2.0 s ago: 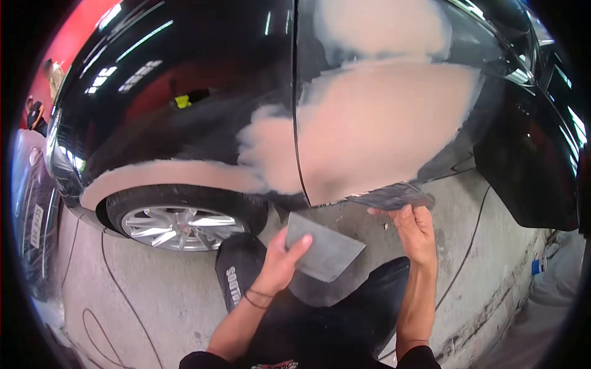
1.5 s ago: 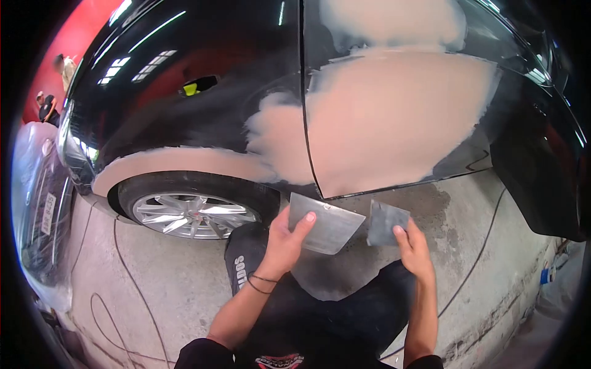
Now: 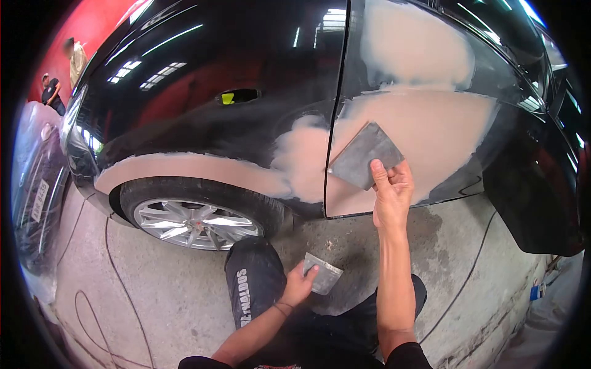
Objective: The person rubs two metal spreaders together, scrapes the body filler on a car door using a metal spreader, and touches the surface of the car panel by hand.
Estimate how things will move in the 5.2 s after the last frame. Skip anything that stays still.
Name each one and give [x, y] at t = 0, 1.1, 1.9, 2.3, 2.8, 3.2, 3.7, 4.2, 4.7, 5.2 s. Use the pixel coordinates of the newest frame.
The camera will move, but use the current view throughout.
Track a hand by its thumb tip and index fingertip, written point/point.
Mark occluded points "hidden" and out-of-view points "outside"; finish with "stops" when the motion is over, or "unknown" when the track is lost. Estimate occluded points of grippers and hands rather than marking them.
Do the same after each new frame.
flat metal spreader: [367, 156] [359, 158] [358, 171] [359, 185] [349, 214] [347, 220] [334, 237] [333, 233] [369, 169] [343, 145]
flat metal spreader: [322, 274] [319, 271] [301, 256] [301, 257] [303, 258] [304, 258] [321, 271] [310, 263] [312, 273] [310, 276]
left hand: [316, 267]/[314, 262] [312, 265]/[312, 262] [296, 250]/[295, 247] [297, 251]/[295, 247] [299, 252]/[296, 246] [300, 252]/[296, 243] [312, 253]/[314, 253] [305, 245]/[306, 245] [311, 255]/[310, 257] [313, 259]/[308, 259]
right hand: [374, 161]/[382, 149] [369, 155]/[376, 147] [372, 182]/[370, 169] [359, 193]/[373, 180] [343, 228]/[356, 225] [344, 233]/[351, 237] [355, 241]/[351, 237] [347, 232]/[340, 232] [376, 167]/[375, 160] [353, 145]/[351, 138]

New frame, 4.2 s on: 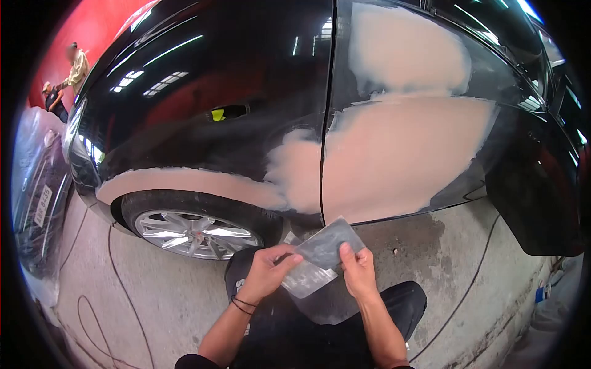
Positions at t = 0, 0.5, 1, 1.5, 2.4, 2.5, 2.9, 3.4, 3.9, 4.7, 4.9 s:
flat metal spreader: [329, 244] [363, 180] [335, 157] [332, 162] [377, 196] [368, 210] [359, 228] [346, 274] [359, 271] [346, 260] [354, 227]
flat metal spreader: [306, 274] [310, 283] [309, 286] [309, 288] [310, 285] [311, 283] [309, 271] [315, 274] [334, 271] [305, 268] [303, 265]
left hand: [300, 257]/[302, 256] [309, 265]/[309, 267] [311, 269]/[307, 269] [312, 271]/[309, 269] [314, 275]/[315, 268] [312, 273]/[314, 260] [301, 263]/[299, 253] [317, 257]/[316, 218] [303, 221]/[314, 184] [305, 273]/[300, 278] [305, 270]/[296, 277]
right hand: [343, 244]/[335, 243] [371, 178]/[370, 171] [345, 158]/[343, 150] [340, 159]/[339, 151] [393, 201]/[387, 190] [382, 210]/[378, 199] [362, 229]/[361, 220] [348, 271]/[343, 266] [364, 269]/[356, 262] [348, 261]/[346, 257] [353, 233]/[355, 225]

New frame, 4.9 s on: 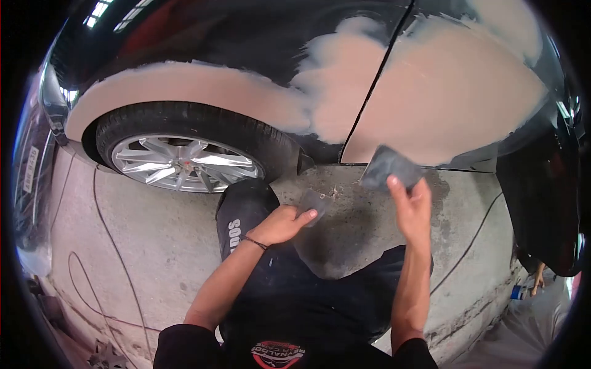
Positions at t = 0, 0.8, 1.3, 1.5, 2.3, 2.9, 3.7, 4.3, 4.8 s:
flat metal spreader: [392, 171] [391, 125] [410, 116] [404, 112] [420, 119] [411, 105] [402, 95] [374, 132] [390, 122]
left hand: [316, 214]/[302, 221] [317, 216]/[303, 220] [316, 220]/[304, 220] [318, 219]/[305, 220] [318, 222]/[301, 225] [313, 225]/[298, 227] [320, 233]/[309, 229] [318, 226]/[309, 222] [318, 226]/[309, 222]
right hand: [393, 178]/[391, 167] [391, 130]/[397, 123] [407, 120]/[416, 108] [397, 119]/[404, 112] [424, 124]/[436, 108] [413, 105]/[429, 96] [404, 95]/[422, 79] [378, 136]/[388, 115] [389, 130]/[404, 110]

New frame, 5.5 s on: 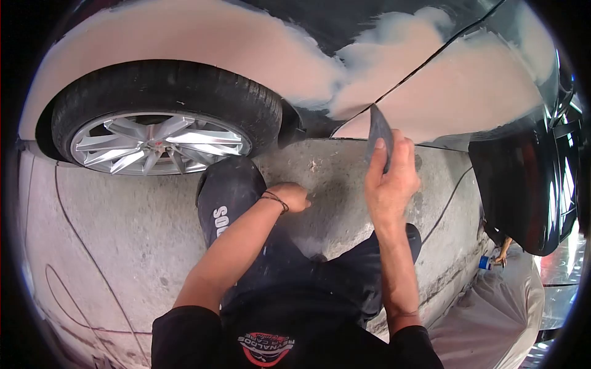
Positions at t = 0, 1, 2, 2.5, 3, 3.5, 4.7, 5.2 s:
flat metal spreader: [380, 137] [339, 145] [361, 159] [361, 143] [432, 169] [412, 187] [396, 189] [393, 202]
flat metal spreader: hidden [308, 194] [302, 178] [290, 176] [312, 178] [402, 174] [363, 194] [362, 198]
left hand: [309, 204]/[298, 201] [304, 205]/[291, 202] [306, 190]/[293, 184] [295, 188]/[283, 181] [318, 188]/[308, 183] [406, 186]/[400, 175] [377, 215]/[372, 187] [376, 215]/[358, 185]
right hand: [383, 143]/[389, 128] [343, 154]/[346, 142] [363, 163]/[358, 158] [361, 143]/[357, 139] [434, 175]/[430, 170] [418, 184]/[415, 179] [397, 196]/[398, 182] [403, 197]/[389, 180]

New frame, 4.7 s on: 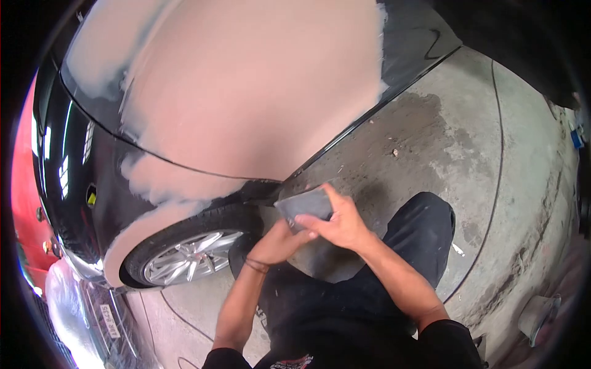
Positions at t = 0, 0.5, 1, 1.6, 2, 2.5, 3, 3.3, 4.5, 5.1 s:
flat metal spreader: [305, 207] [303, 223] [338, 189] [333, 189] [325, 202] [322, 218] [320, 232] [344, 212] [389, 201] [402, 197]
flat metal spreader: [293, 226] [282, 234] [288, 210] [324, 253] [275, 223] [310, 263] [269, 231] [312, 223] [352, 195] [366, 191]
left hand: [316, 236]/[314, 207] [289, 245]/[293, 217] [297, 220]/[290, 204] [323, 256]/[323, 245] [266, 219]/[269, 216] [290, 249]/[303, 259] [252, 238]/[266, 241] [310, 243]/[296, 228] [247, 163]/[259, 111] [337, 30]/outside
right hand: [303, 215]/[310, 195] [302, 215]/[294, 203] [330, 182]/[337, 171] [346, 186]/[338, 174] [330, 193]/[330, 186] [327, 210]/[321, 207] [321, 226]/[317, 218] [348, 206]/[340, 197] [398, 194]/[387, 178] [410, 190]/[400, 178]

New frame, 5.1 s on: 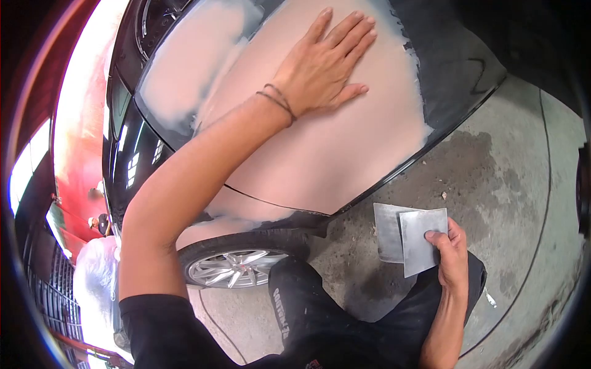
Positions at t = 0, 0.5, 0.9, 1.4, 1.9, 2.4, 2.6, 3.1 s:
flat metal spreader: [423, 241] [417, 240] [402, 246] [415, 243] [427, 223] [440, 237] [447, 252] [429, 266]
flat metal spreader: [391, 232] [385, 231] [372, 237] [383, 234] [397, 216] [408, 225] [414, 238] [396, 250]
left hand: [365, 86]/[372, 35] [304, 154]/[306, 97] [259, 208]/[256, 164] [305, 143]/[308, 86] unknown
right hand: [430, 235]/[424, 223] [422, 234]/[416, 221] [407, 239]/[401, 224] [421, 238]/[415, 223] [432, 217]/[426, 206] [447, 233]/[440, 220] [454, 248]/[451, 233] [435, 263]/[436, 245]

